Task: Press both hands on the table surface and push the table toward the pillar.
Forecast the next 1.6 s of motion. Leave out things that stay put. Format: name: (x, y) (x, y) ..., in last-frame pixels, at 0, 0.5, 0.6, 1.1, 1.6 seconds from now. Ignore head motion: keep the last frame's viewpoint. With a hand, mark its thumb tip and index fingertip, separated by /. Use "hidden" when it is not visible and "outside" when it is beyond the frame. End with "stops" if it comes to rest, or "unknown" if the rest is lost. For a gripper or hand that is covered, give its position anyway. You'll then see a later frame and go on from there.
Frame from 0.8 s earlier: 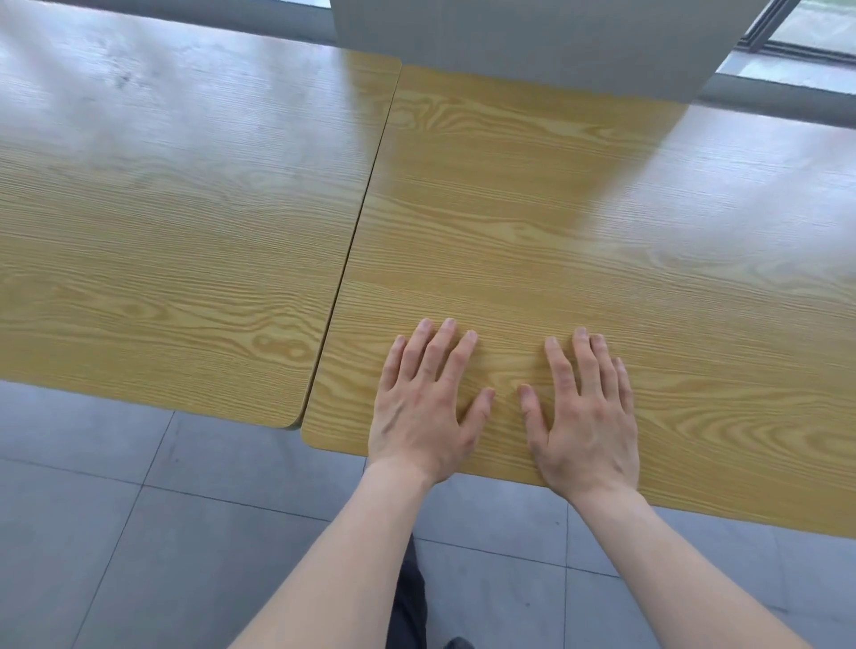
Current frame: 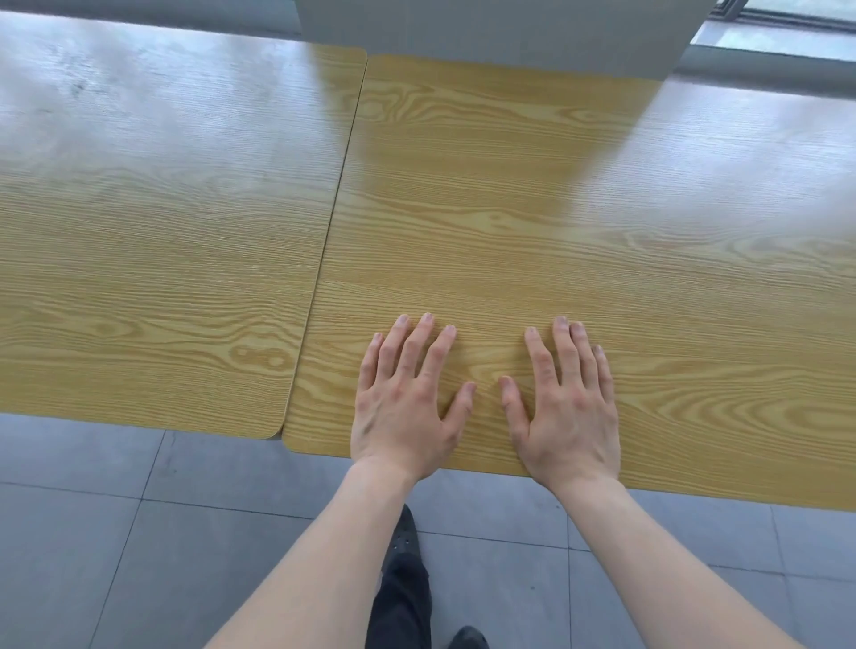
wood-grain table: (605, 268) (607, 274) (601, 273) (611, 267) (686, 261)
left hand: (468, 379)/(447, 324) (471, 378)/(449, 323) (470, 379)/(448, 325) (472, 372)/(451, 319) (466, 353)/(451, 307)

